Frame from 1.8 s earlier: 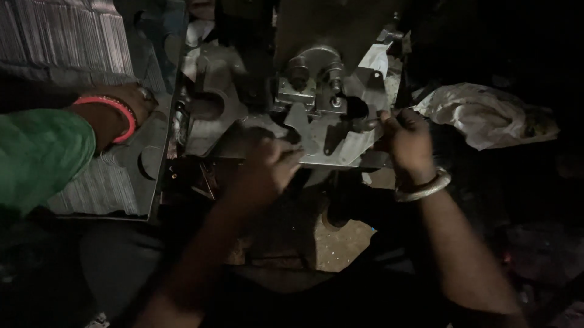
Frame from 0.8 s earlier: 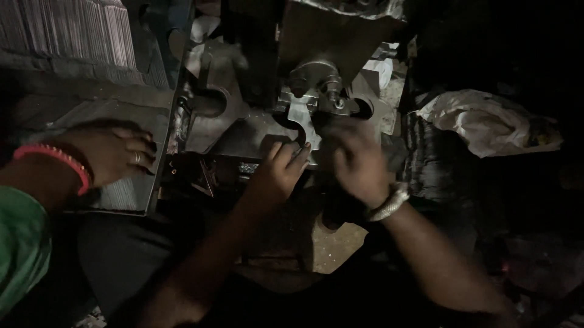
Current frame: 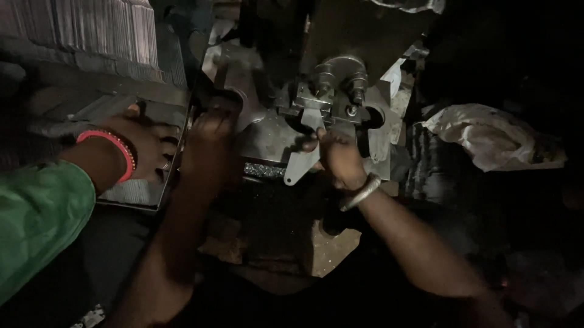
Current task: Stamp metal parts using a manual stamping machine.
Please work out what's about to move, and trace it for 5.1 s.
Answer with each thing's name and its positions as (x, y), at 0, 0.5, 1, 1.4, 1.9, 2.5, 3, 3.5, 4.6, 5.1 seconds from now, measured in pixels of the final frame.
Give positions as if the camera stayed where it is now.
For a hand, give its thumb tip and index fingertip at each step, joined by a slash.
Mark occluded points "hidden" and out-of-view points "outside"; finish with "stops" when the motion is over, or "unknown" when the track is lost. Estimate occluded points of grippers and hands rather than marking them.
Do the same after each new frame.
flat notched metal plate: (312, 146) (316, 143) (376, 135) (386, 117) (386, 117) (386, 117) (386, 117) (386, 117) hidden hidden
flat notched metal plate: (246, 91) (260, 110) (318, 128) (312, 127) (315, 125) (316, 152) (316, 146) (332, 157) (384, 117) (384, 117)
flat notched metal plate: hidden hidden (246, 96) (246, 96) (246, 96) (246, 96) (246, 96) (318, 131) (312, 124) (311, 150)
left hand: (243, 137)/(235, 114) (263, 155)/(269, 132) (311, 167)/(312, 146) (307, 169)/(309, 146) (313, 167)/(313, 149) (244, 127)/(235, 105) (244, 128)/(240, 108) (303, 167)/(308, 149) (310, 163)/(310, 147) (245, 126)/(235, 103)
right hand: (321, 132)/(311, 141) (325, 125)/(314, 136) (379, 134)/(380, 129) (386, 103)/(397, 96) (323, 164)/(314, 133) (325, 139)/(314, 151) (328, 126)/(315, 136) (341, 142)/(341, 145) (321, 164)/(311, 135) (320, 135)/(311, 148)

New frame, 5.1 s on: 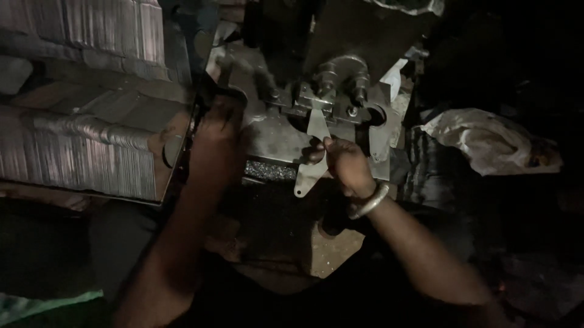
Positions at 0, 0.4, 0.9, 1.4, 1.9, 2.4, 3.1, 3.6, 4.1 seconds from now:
flat notched metal plate: (317, 153) (314, 149) (319, 148) (388, 132) (383, 114) (383, 114) (383, 114) (383, 114) hidden
flat notched metal plate: (250, 95) (250, 95) (287, 137) (319, 135) (317, 131) (303, 154) (309, 142) (310, 145) (387, 133)
left hand: (249, 129)/(241, 106) (239, 134)/(240, 112) (291, 171)/(299, 153) (315, 172)/(318, 150) (314, 172)/(317, 151) (300, 171)/(295, 134) (235, 130)/(231, 110) (240, 128)/(230, 111) (254, 142)/(255, 126)
right hand: (323, 139)/(314, 152) (327, 129)/(316, 140) (328, 133)/(322, 145) (395, 121)/(394, 121) (358, 139)/(357, 130) (320, 164)/(315, 149) (320, 128)/(310, 137) (321, 132)/(311, 139) (396, 126)/(384, 131)

